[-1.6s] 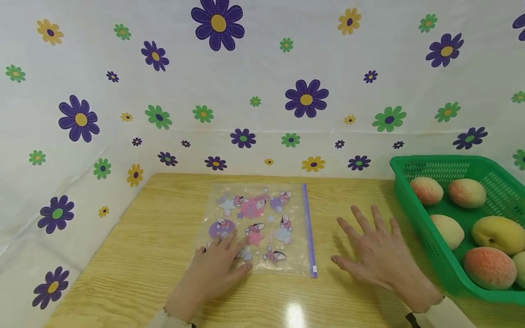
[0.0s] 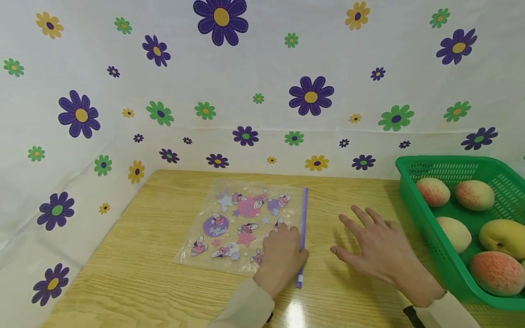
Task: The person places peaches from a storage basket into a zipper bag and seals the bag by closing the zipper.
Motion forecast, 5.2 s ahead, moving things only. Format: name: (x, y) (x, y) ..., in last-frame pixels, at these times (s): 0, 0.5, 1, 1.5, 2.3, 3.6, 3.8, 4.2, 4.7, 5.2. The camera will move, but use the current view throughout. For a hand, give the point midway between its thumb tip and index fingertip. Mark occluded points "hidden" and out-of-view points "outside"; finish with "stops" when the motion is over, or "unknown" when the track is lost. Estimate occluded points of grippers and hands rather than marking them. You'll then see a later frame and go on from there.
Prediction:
clear cartoon-print zipper bag with purple zip: (246, 232) (255, 231) (271, 230) (275, 231) (280, 230) (292, 228) stops
left hand: (287, 242) (290, 236) (304, 237) (310, 240) (306, 234) (299, 211) (295, 210) (284, 201) (283, 198) (283, 195)
right hand: (323, 228) (322, 224) (324, 208) (325, 203) (322, 212) (322, 207) (317, 213) (327, 212) (332, 219) (322, 210)

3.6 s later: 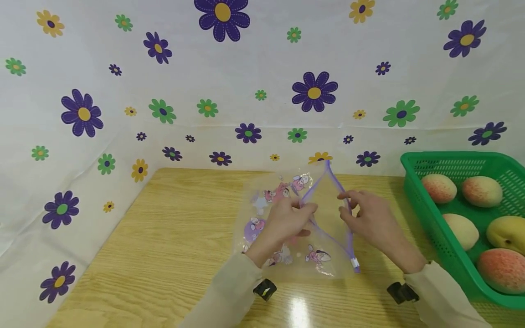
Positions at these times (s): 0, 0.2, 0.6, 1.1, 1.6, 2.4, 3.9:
left hand: (303, 209) (299, 207) (287, 198) (286, 196) (286, 193) (282, 191) (278, 194)
right hand: (326, 204) (320, 211) (331, 210) (336, 216) (326, 208) (332, 203) (396, 204)

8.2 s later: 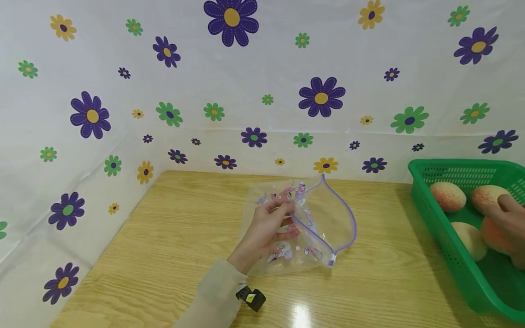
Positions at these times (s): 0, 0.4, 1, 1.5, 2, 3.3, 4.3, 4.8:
reddish-pink peach: hidden (485, 219) (468, 214) (456, 211) (442, 212) (388, 223) (355, 227) (344, 229)

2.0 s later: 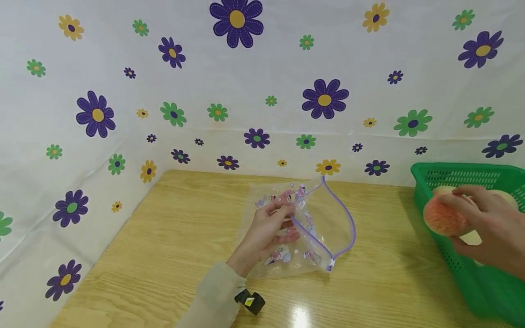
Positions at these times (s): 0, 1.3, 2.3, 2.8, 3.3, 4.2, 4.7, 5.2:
clear cartoon-print zipper bag with purple zip: (297, 230) (295, 230) (294, 231) (295, 232) (295, 232) (295, 227) (294, 225) (292, 219)
reddish-pink peach: (445, 215) (390, 226) (357, 229) (346, 231) (336, 235) (338, 231) hidden hidden
left hand: (284, 204) (283, 206) (285, 206) (287, 206) (287, 207) (282, 200) (282, 196) (277, 178)
right hand: (428, 215) (371, 230) (341, 230) (330, 231) (321, 236) (321, 229) (317, 227) (314, 216)

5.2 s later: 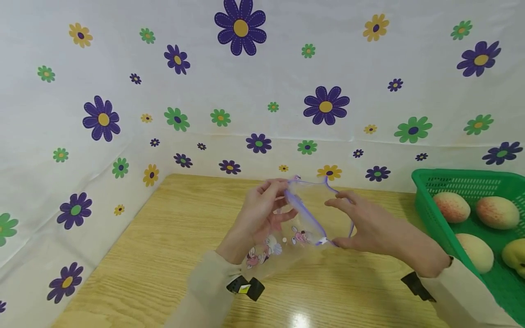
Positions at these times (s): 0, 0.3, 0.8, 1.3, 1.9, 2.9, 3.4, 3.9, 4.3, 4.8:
left hand: (278, 182) (275, 170) (281, 184) (284, 200) (288, 200) (294, 213) (293, 206) stops
right hand: (315, 220) (311, 214) (311, 223) (313, 230) (315, 233) (303, 223) (307, 230) (310, 231) (314, 231) (323, 232)

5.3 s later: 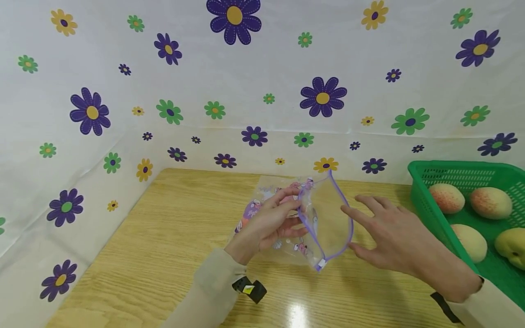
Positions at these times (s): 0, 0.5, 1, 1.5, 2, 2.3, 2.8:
right hand: (332, 223) (346, 221) (355, 218) (370, 215) (395, 212) (409, 211) (428, 213)

